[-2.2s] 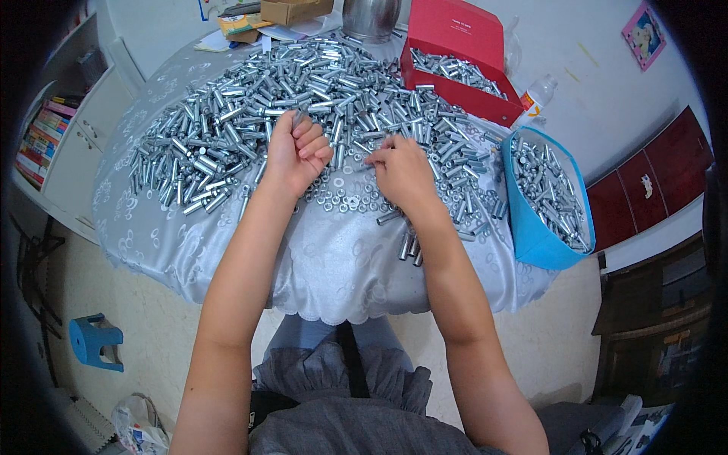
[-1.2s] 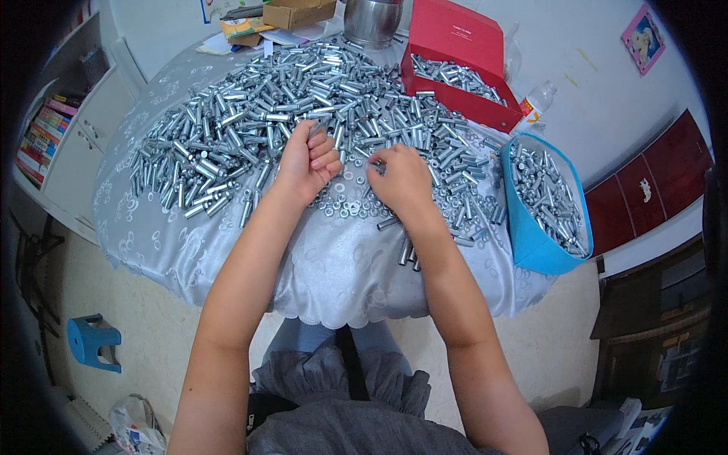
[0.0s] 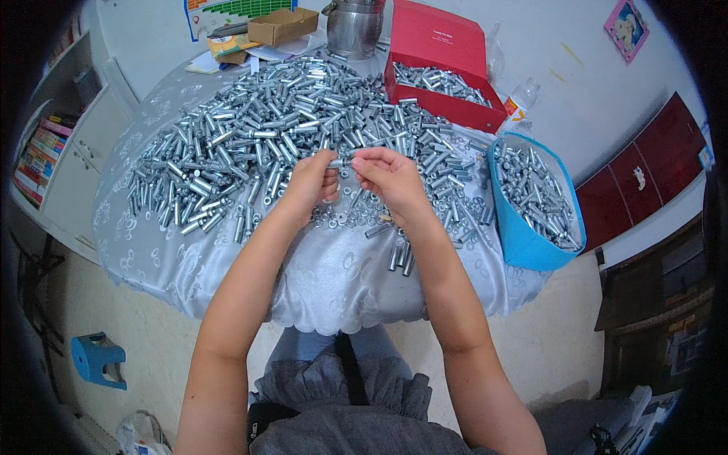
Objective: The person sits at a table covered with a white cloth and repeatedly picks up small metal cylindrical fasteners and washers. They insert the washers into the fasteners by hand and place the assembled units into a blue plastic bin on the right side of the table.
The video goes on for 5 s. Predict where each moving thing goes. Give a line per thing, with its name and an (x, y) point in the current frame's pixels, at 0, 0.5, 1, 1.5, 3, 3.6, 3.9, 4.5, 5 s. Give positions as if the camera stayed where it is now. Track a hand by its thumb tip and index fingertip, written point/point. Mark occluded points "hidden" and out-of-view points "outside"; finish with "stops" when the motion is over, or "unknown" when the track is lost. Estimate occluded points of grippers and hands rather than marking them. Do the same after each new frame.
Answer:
silver expansion bolt: (337, 164) (339, 165) (329, 156) (332, 158) (336, 162) (338, 164) (339, 165) (346, 164) (286, 110)
left hand: (335, 153)/(325, 171) (336, 153)/(327, 172) (327, 148)/(316, 167) (329, 150)/(321, 168) (333, 151)/(323, 170) (336, 153)/(326, 172) (337, 154)/(327, 173) (343, 150)/(338, 180) (279, 115)/(323, 134)
right hand: (358, 161)/(355, 157) (352, 167)/(352, 161) (355, 191)/(359, 183) (357, 169)/(361, 164) (357, 176)/(364, 164) (357, 176)/(359, 158) (355, 178)/(357, 163) (358, 163)/(359, 186) (412, 132)/(397, 153)

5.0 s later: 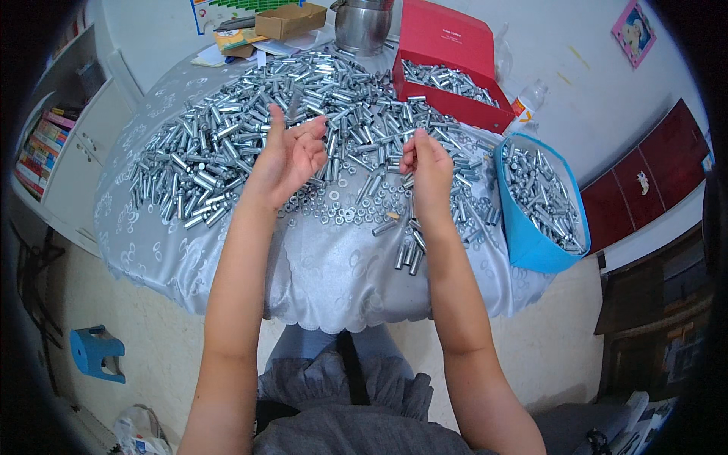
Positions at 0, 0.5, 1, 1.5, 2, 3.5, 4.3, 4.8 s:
silver expansion bolt: hidden hidden hidden hidden (337, 140) (344, 166) (364, 176) (370, 158)
left hand: (288, 109)/(331, 129) (360, 184)/(352, 173) (353, 196)/(350, 185) (349, 169)/(344, 160) (344, 141)/(349, 139) (365, 164)/(361, 162) (346, 156)/(354, 166) (358, 147)/(362, 158)
right hand: (422, 130)/(406, 151) (391, 167)/(390, 162) (398, 160)/(396, 153) (388, 170)/(377, 156) (392, 151)/(388, 145) (376, 152)/(374, 155) (351, 182)/(354, 168) (358, 169)/(359, 149)

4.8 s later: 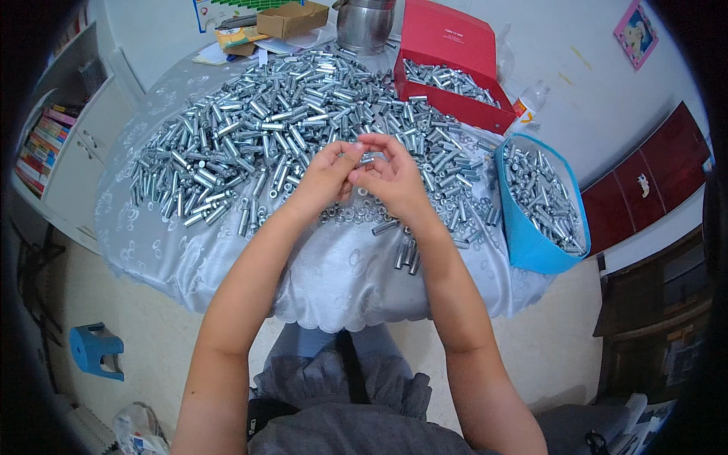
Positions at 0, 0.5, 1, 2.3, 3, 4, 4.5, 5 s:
silver expansion bolt: (371, 157) (341, 161) (333, 139) (339, 158) (344, 165) (349, 164) (354, 168) (360, 165)
left hand: (359, 145)/(363, 156) (364, 151)/(360, 161) (327, 128)/(327, 142) (342, 143)/(341, 153) (350, 153)/(345, 163) (354, 148)/(345, 164) (359, 157)/(350, 170) (360, 157)/(351, 170)
right hand: (358, 167)/(359, 148) (371, 155)/(367, 150) (404, 145)/(400, 142) (367, 169)/(369, 165) (364, 157)/(361, 158) (399, 189)/(385, 160) outside outside

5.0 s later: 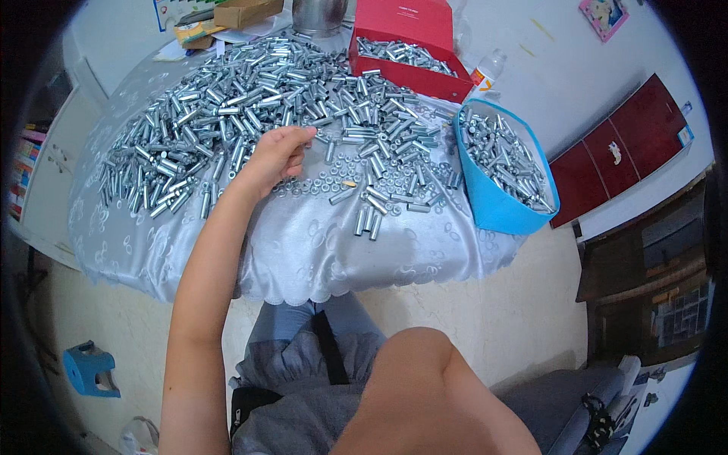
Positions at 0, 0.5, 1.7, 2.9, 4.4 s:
silver expansion bolt: (311, 139) (300, 142) (300, 140) (294, 132) (287, 127)
left hand: (310, 131)/(303, 145) (303, 131)/(298, 141) (303, 128)/(305, 140) (291, 123)/(296, 131) (283, 116)/(287, 123)
right hand: outside/(276, 454) (303, 412)/(268, 407) (347, 165)/(342, 152) (347, 146)/(331, 132) (309, 147)/(307, 131)

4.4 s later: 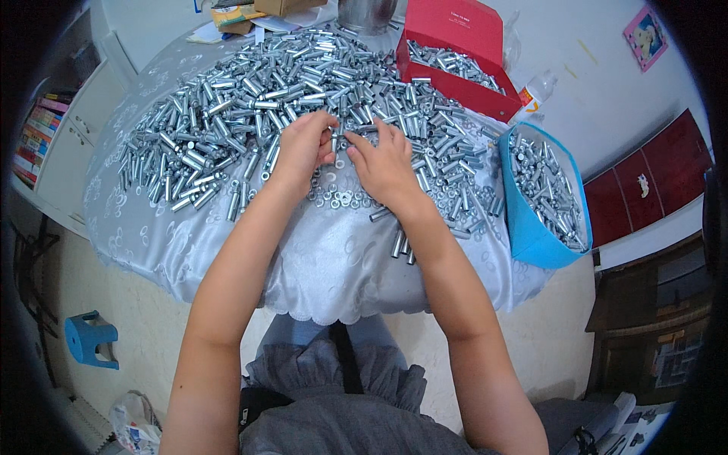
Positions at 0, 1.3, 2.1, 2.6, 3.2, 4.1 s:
left hand: (330, 118)/(333, 126) (331, 121)/(334, 128) (335, 124)/(338, 132) (336, 123)/(338, 132) (339, 126)/(342, 135) (341, 128)/(344, 137)
right hand: (353, 153)/(352, 136) (348, 152)/(349, 131) (362, 155)/(366, 149) (370, 156)/(367, 142) (362, 161)/(364, 155) (362, 145)/(365, 144)

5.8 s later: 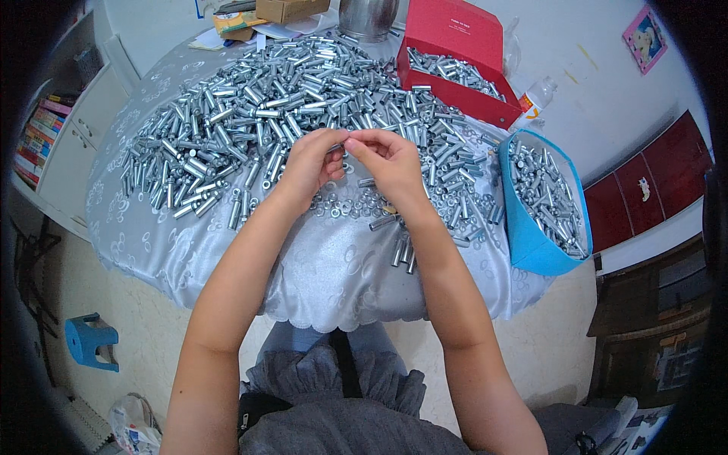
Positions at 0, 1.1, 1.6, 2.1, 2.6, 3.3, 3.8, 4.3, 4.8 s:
silver expansion bolt: (337, 148) (325, 139) (331, 144) (334, 147) (333, 149) (331, 149) (332, 151) stops
small hex nut: hidden (343, 162) (349, 136) (342, 145) (343, 150) (341, 151) (341, 151) stops
left hand: (342, 133)/(342, 144) (325, 126)/(328, 140) (326, 132)/(330, 145) (330, 132)/(330, 147) (327, 118)/(334, 137) (327, 123)/(332, 139) (329, 124)/(334, 139) (332, 126)/(337, 141) (335, 128)/(341, 142)
right hand: (351, 145)/(348, 136) (348, 170)/(350, 160) (353, 143)/(352, 135) (347, 151)/(342, 137) (343, 155)/(344, 155) (349, 162)/(354, 150) (346, 164)/(351, 147) (345, 167)/(349, 152) (344, 171)/(353, 164)

